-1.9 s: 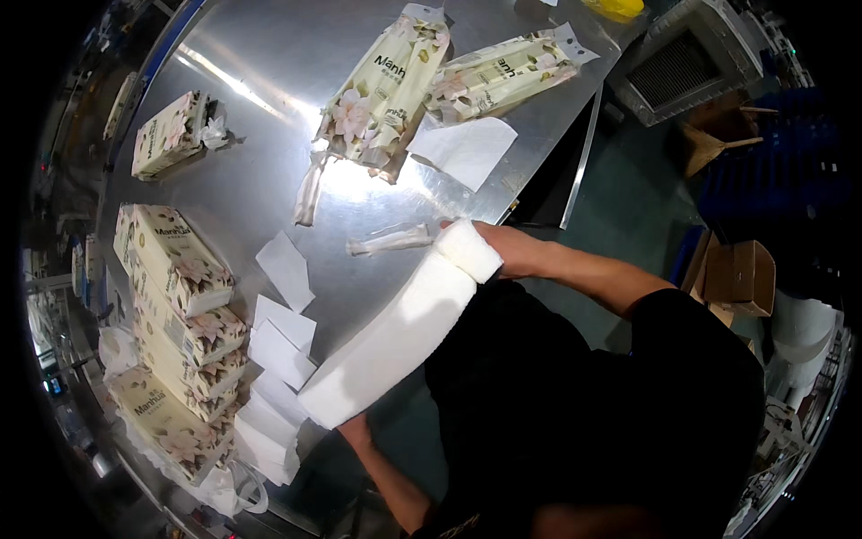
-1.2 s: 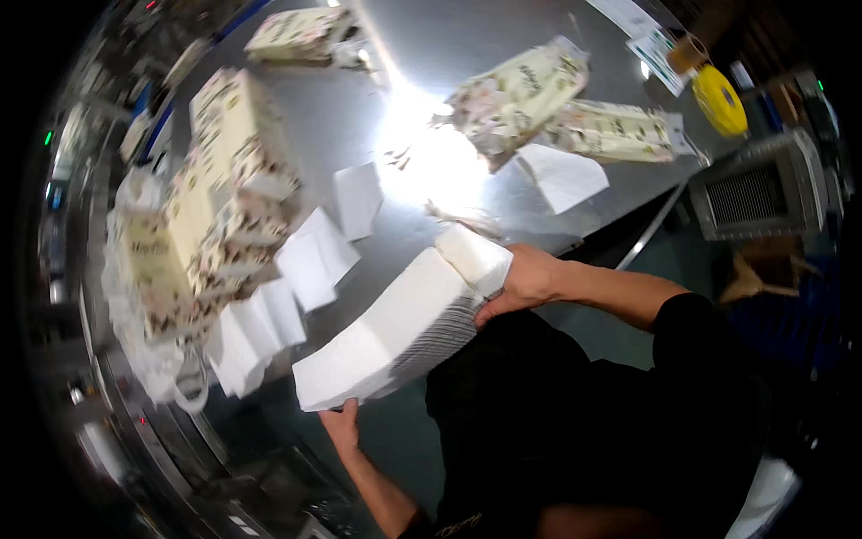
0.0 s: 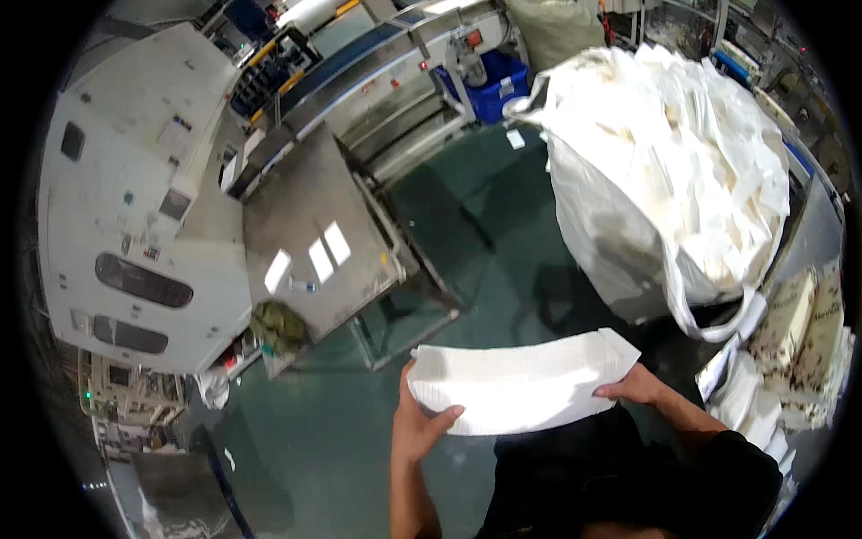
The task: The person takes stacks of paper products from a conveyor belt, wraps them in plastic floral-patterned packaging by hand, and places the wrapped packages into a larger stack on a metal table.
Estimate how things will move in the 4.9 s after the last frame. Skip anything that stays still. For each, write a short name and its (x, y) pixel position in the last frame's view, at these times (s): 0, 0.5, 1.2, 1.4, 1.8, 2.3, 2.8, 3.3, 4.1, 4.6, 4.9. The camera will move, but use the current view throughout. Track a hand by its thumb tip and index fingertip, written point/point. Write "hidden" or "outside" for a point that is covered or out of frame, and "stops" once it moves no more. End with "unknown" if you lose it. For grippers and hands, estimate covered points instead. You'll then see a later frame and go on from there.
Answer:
white tissue stack: (519, 385) (464, 197) (400, 73) (366, 45) (337, 37) (374, 62) (388, 44) (447, 1) stops
left hand: (465, 409)/(420, 363) (405, 185)/(378, 154) (367, 58)/(355, 43) (340, 48)/(329, 42) (318, 61)/(317, 63) (365, 61)/(368, 56) (382, 51)/(383, 44) (389, 39)/(392, 35) (483, 127)/(488, 128) (558, 202)/(567, 206) (549, 247)/(560, 250)
right hand: (596, 397)/(593, 347) (525, 203)/(532, 191) (441, 76)/(448, 78) (403, 51)/(410, 52) (355, 41)/(366, 53) (381, 62)/(398, 62) (404, 50)/(411, 52) (440, 161)/(433, 170) (458, 259)/(457, 261) (483, 337)/(487, 340) (502, 379)/(505, 380)

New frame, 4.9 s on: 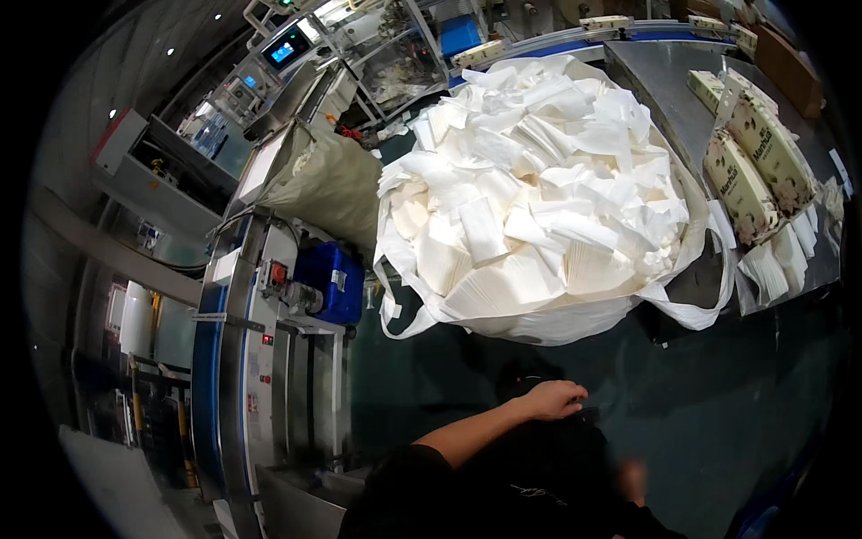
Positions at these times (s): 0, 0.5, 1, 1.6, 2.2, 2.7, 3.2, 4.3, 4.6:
left hand: (576, 407)/(582, 397) (591, 411)/(591, 400) (617, 421)/(620, 408) (741, 342)/(745, 335) (769, 293)/(767, 290) unknown
right hand: (616, 466)/(618, 464) (629, 442)/(631, 434) (627, 468)/(628, 466) (711, 422)/(709, 421) (797, 209)/(803, 205) unknown

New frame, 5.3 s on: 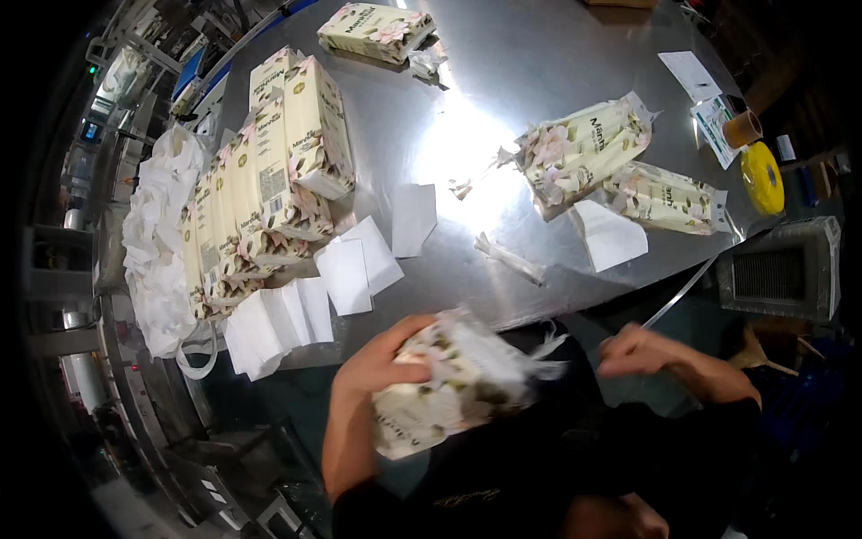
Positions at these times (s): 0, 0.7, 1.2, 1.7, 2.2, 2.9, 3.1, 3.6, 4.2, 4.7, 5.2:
floral plastic tissue package: (444, 384) (398, 406) (395, 415) (389, 410) (385, 400) (401, 324) (371, 274) (404, 255) (400, 259) (472, 296) (640, 247)
white tissue stack: hidden (403, 385) (392, 393) (378, 394) (367, 402) (387, 307) (358, 267) (401, 253) (409, 258) (388, 258) (397, 257)
torn clear plastic strip: (509, 259) (501, 214) (523, 211) stops
loose white tissue sheets: (370, 256) (370, 256) (347, 272) (447, 289) (97, 278) hidden hidden hidden hidden hidden hidden
left hand: (430, 376)/(438, 324) (367, 405)/(364, 355) (365, 417)/(358, 375) (355, 408)/(347, 370) (352, 417)/(344, 381) (340, 363)/(308, 309) (291, 273)/(274, 246) (337, 259)/(305, 263) (508, 311)/(492, 285) (489, 300)/(464, 279) (503, 309)/(481, 288)
right hand: (602, 369)/(617, 367) (504, 213)/(499, 200) (356, 291)/(339, 262) (446, 278)/(435, 275) (121, 265)/(101, 233) (458, 370)/(448, 344) (473, 356)/(450, 310) (501, 286)/(498, 274) (491, 300)/(490, 293) (584, 345)/(587, 346) (770, 191)/(762, 190)

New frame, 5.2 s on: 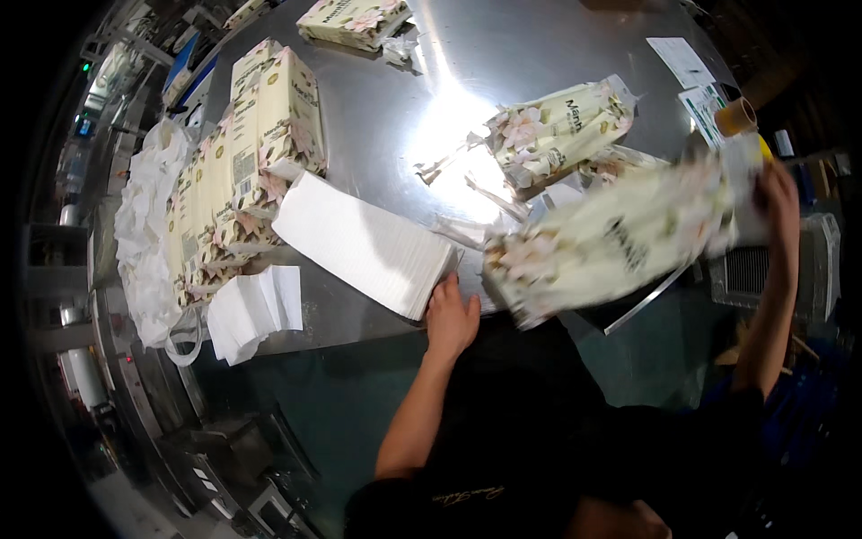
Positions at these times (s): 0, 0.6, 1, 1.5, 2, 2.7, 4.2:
floral plastic tissue package: (620, 236) (573, 168) stops
white tissue stack: (366, 245) (374, 246) (377, 244) (388, 251) (405, 289) (406, 283) (379, 265)
left hand: (473, 298)/(452, 276) (340, 271)/(338, 258) (309, 215)/(291, 219) (324, 236)/(326, 222) (343, 322)/(321, 283) (347, 319)/(322, 277) (369, 254)/(336, 229)
right hand: (760, 176)/(752, 176) (460, 306)/(461, 284) (448, 287)/(460, 273) (447, 263)/(461, 247) (484, 321)/(505, 261) (481, 337)/(511, 261) (351, 213)/(349, 216)

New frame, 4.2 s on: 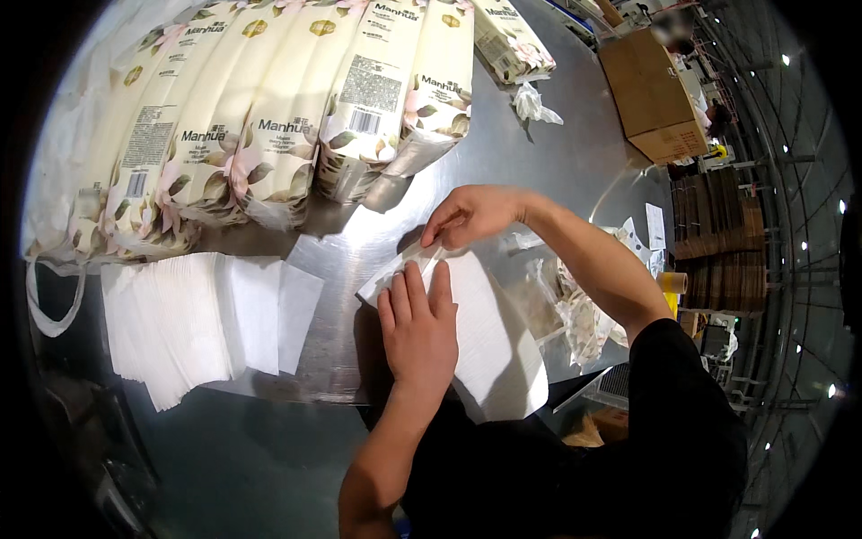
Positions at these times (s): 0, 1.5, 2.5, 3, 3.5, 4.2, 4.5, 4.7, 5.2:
white tissue stack: (474, 330) (476, 327) (474, 322) (479, 313) (486, 314) (485, 307) (467, 318) (462, 315) (446, 301)
crumpled white tissue sheets: (401, 269) (381, 222) (500, 172) (546, 231) (355, 272) hidden hidden hidden hidden
left hand: (451, 308)/(439, 265) (452, 302)/(436, 257) (459, 298)/(441, 244) (447, 238)/(384, 205) (458, 248)/(432, 222) (447, 246)/(412, 217) (435, 237)/(403, 209) (438, 247)/(413, 223) (370, 294)/(351, 212)
right hand: (447, 249)/(427, 246) (408, 193)/(408, 184) (537, 171)/(529, 160) (566, 194)/(564, 188) (301, 243)/(286, 243) (560, 426)/(552, 429) (508, 401)/(501, 387) (511, 374)/(503, 359) (495, 376)/(531, 341)

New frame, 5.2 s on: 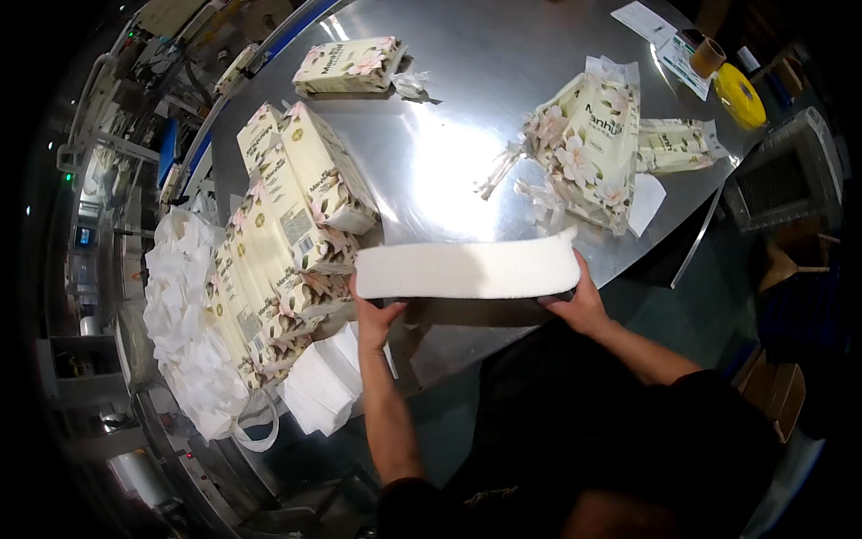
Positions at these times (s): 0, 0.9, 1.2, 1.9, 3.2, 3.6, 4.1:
white tissue stack: (466, 269) (448, 262) (448, 269) (448, 269) (448, 269) (448, 269) (461, 264)
single white tissue sheet: hidden hidden (534, 263) (523, 270) (650, 210) (642, 204) (642, 204)
left hand: (403, 305)/(365, 269) (472, 286)/(460, 242) (517, 319)/(535, 280) (517, 332)/(522, 283) (515, 315)/(519, 280) (520, 320)/(527, 275) (406, 375)/(389, 367)
right hand: (542, 301)/(564, 249) (537, 295)/(531, 255) (542, 280)/(535, 248) (533, 261)/(531, 257) (663, 202)/(669, 202) (559, 301)/(545, 284) (557, 275)/(554, 270)

